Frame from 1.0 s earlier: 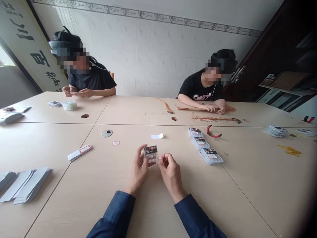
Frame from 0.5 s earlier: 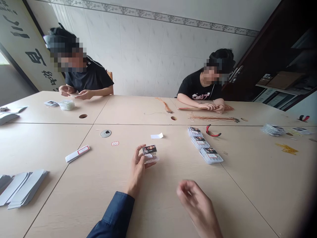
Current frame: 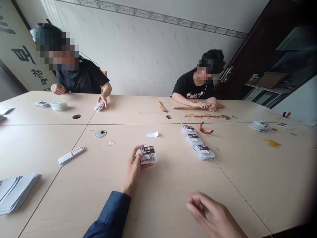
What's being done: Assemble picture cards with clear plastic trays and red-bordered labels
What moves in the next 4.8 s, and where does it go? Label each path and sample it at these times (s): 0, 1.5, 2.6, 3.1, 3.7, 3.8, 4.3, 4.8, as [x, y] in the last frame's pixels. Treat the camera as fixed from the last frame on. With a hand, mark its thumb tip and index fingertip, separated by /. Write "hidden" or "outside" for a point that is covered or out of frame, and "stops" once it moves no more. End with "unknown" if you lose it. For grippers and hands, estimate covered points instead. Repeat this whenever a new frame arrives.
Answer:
clear plastic tray with picture card: [148, 155] [140, 151] [143, 152] [145, 151] stops
left hand: [144, 153]/[144, 146] [138, 151]/[135, 144] [144, 152]/[139, 145] [149, 153]/[142, 145] stops
right hand: [183, 195]/[183, 200] [190, 200]/[184, 193] unknown

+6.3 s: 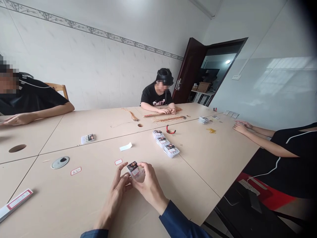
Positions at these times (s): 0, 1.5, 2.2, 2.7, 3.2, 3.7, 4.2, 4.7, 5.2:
clear plastic tray with picture card: [135, 171] [163, 140] [180, 132] [196, 137] [201, 138] stops
stack of trays with picture cards: [162, 141] [162, 141] [162, 141] [162, 141] [171, 148] [180, 141] [195, 136] stops
clear plastic tray with picture card: [171, 150] [171, 150] [171, 150] [171, 150] [171, 150] [171, 150] [171, 150] [168, 148] [180, 165]
right hand: [134, 178]/[138, 165] [158, 145]/[166, 138] [176, 137]/[182, 133] [193, 142]/[198, 137] [170, 151]/[174, 145] [178, 146]/[182, 140] [192, 138]/[197, 134] [172, 157]/[174, 151] [154, 136]/[155, 134]

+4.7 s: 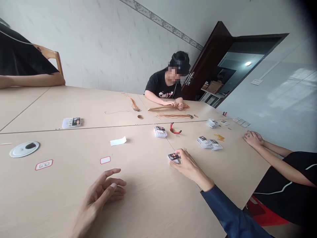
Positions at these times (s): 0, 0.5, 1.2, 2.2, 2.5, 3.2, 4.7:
stack of trays with picture cards: [160, 132] [159, 133] [169, 162] stops
clear plastic tray with picture card: [175, 159] [183, 176] [183, 176] [183, 176] [183, 176] [183, 176] hidden
clear plastic tray with picture card: [72, 122] [72, 122] [72, 122] [77, 138] [79, 166] [98, 181] [98, 181]
white backing paper strip: [118, 141] [118, 141] [118, 141] [118, 141] [118, 141] [118, 148] outside
left hand: [116, 179]/[121, 171] [114, 180]/[120, 172] [114, 187]/[119, 176] [107, 194]/[101, 202] [110, 200]/[113, 207] [122, 205]/[129, 188] unknown
right hand: [173, 163]/[176, 157] [156, 133]/[156, 130] [157, 151]/[158, 143] [69, 142]/[75, 137] [73, 173]/[67, 168] [120, 145]/[122, 148] [94, 198]/[97, 192]

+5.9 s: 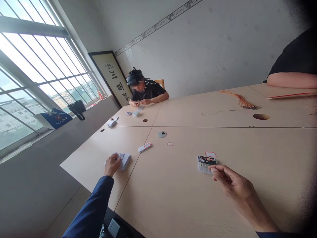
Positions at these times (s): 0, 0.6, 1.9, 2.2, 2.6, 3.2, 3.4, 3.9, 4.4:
red-bordered label strip: [145, 147] [145, 147] [145, 147] [145, 147] [145, 146] [145, 147] [146, 147] [189, 147] [212, 156]
left hand: [120, 157]/[119, 156] [110, 154]/[112, 152] [131, 161]/[129, 155] [144, 150]/[143, 145] [145, 147]/[145, 146] [145, 147]/[143, 148] [145, 147]/[143, 148] [193, 150]/[190, 149] [206, 153]/[206, 160]
right hand: [212, 169]/[210, 172] [211, 168]/[211, 172] [211, 169]/[210, 173] [215, 167]/[214, 171] [220, 167]/[227, 182] [217, 166]/[218, 178] [216, 166]/[216, 176] [221, 161]/[219, 164] [223, 160]/[222, 165]

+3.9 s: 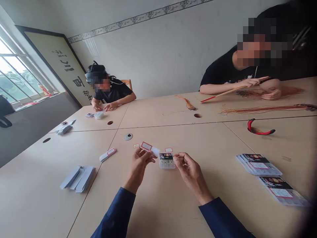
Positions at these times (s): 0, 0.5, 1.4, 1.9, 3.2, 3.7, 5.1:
red-bordered label strip: [150, 148] [168, 153] [173, 157] [175, 155] [172, 152] [165, 152] [166, 154]
left hand: [153, 151]/[151, 150] [163, 152]/[163, 158] [165, 155]/[165, 157] [168, 157]/[167, 163] [170, 159]/[171, 163] [170, 158]/[172, 164] [170, 160]/[172, 166]

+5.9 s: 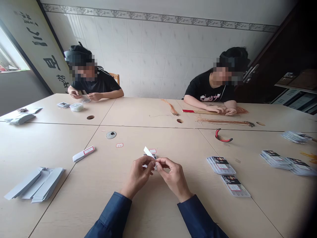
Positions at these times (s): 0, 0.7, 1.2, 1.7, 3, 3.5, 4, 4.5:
red-bordered label strip: [150, 153] [149, 154] [149, 154] [152, 153] [155, 158] [158, 159] stops
left hand: [155, 161]/[156, 166] [155, 162]/[156, 166] [155, 163]/[155, 167] [155, 160]/[154, 165] [151, 156]/[153, 158] [151, 154]/[150, 153] [159, 160]/[159, 162] [159, 159]/[155, 162]
right hand: [157, 163]/[155, 164] [157, 164]/[154, 165] [157, 164]/[155, 166] [157, 163]/[155, 165] [161, 159]/[158, 162] [161, 158]/[156, 160] stops

